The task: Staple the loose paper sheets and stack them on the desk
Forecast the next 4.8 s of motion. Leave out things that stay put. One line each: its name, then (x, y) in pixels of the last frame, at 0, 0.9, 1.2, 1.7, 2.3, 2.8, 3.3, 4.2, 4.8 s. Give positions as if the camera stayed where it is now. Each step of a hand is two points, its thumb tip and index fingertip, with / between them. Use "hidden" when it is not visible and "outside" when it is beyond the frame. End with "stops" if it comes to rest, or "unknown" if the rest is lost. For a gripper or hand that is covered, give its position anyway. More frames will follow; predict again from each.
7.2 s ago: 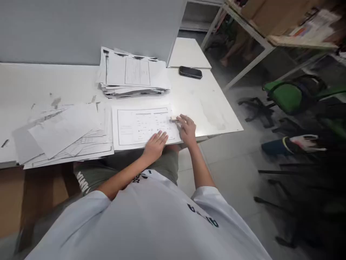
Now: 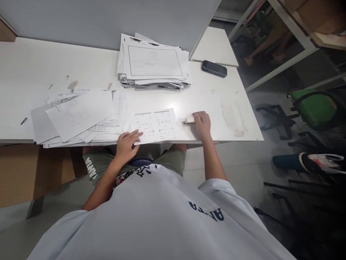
cream stapler: (191, 120) (188, 125) (187, 125) (188, 125) (187, 127) (188, 126) stops
left hand: (137, 143)/(141, 142) (138, 142)/(136, 145) (141, 142)/(136, 145) (141, 141)/(137, 145) (141, 141)/(137, 144) (160, 142)/(171, 135) (163, 139)/(167, 136) (168, 145)/(177, 138) (169, 146)/(177, 139)
right hand: (197, 114)/(190, 116) (192, 121)/(186, 123) (192, 121)/(186, 123) (193, 121)/(187, 123) (191, 123)/(184, 124) (190, 122)/(184, 125) (191, 122)/(184, 125) (191, 123)/(184, 125) (194, 121)/(187, 126)

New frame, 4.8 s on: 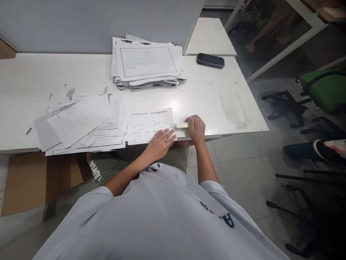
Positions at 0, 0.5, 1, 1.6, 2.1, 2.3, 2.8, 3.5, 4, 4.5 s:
small paper with printed tables: (151, 126) (152, 126) (155, 126) (154, 128) (154, 128) (152, 128) (153, 128) (153, 126) (160, 127) (138, 62)
left hand: (168, 145)/(176, 136) (169, 145)/(176, 136) (171, 146)/(180, 139) (116, 162)/(117, 157) (104, 152)/(100, 151) (105, 152)/(100, 151) (105, 153)/(101, 151) (105, 152)/(100, 149) (104, 154)/(100, 152) (101, 156)/(99, 155)
right hand: (192, 118)/(185, 123) (187, 119)/(182, 122) (186, 120)/(180, 123) (167, 108)/(169, 96) (163, 111)/(167, 103) (170, 105)/(170, 99) (179, 142)/(175, 149) (157, 139)/(153, 147) (147, 143)/(144, 148) (139, 71)/(138, 73)

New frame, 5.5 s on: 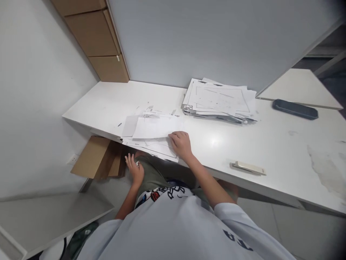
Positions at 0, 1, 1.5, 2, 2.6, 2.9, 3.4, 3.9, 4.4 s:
cream stapler: (248, 168) (242, 165) (247, 163) (242, 164) (240, 157) (242, 154) (240, 156) (242, 162) (247, 160)
small faintly printed white paper: (157, 128) (198, 152) (213, 150) (214, 148) (233, 68) (231, 83) (225, 93) stops
paper with pencil sketch: (130, 127) (130, 127) (130, 127) (130, 127) (130, 127) (130, 127) (130, 127) (140, 123) (156, 129)
left hand: (138, 164)/(133, 156) (210, 169)/(220, 167) (223, 168)/(236, 171) (220, 166)/(228, 167) (217, 75)/(222, 55) (225, 96)/(238, 91) (232, 105)/(236, 97) (157, 136)/(150, 123) (160, 137)/(162, 136)
right hand: (171, 139)/(168, 137) (233, 170)/(239, 157) (243, 173)/(239, 160) (240, 170)/(233, 163) (243, 163)/(243, 151) (243, 162)/(244, 149) (241, 162)/(240, 150) (252, 168)/(250, 158) (197, 169)/(190, 167)

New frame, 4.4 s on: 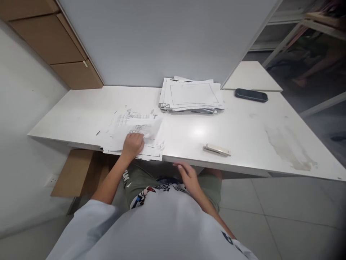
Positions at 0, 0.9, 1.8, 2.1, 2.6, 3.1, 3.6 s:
paper with pencil sketch: (137, 132) (168, 151) (196, 138) (194, 135) (189, 138) (178, 150) (190, 142)
left hand: (141, 140)/(144, 138) (176, 175)/(186, 160) (164, 135)/(157, 133) (170, 141)/(158, 134) (165, 148)/(163, 146) (157, 144)/(151, 137) (173, 137)/(167, 124)
right hand: (179, 165)/(174, 164) (183, 159)/(177, 157) (208, 147)/(205, 143) (206, 147)/(202, 144) (208, 148)/(204, 147) (210, 151)/(217, 140) (218, 151)/(214, 142)

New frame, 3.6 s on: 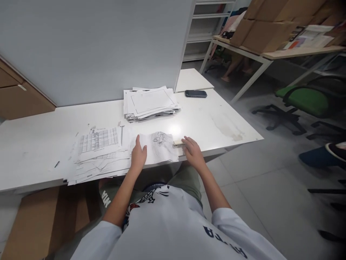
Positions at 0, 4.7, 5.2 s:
paper with pencil sketch: (158, 148) (167, 149) (164, 150)
right hand: (185, 148)/(181, 141) (180, 163)/(183, 154) (179, 164)/(182, 157)

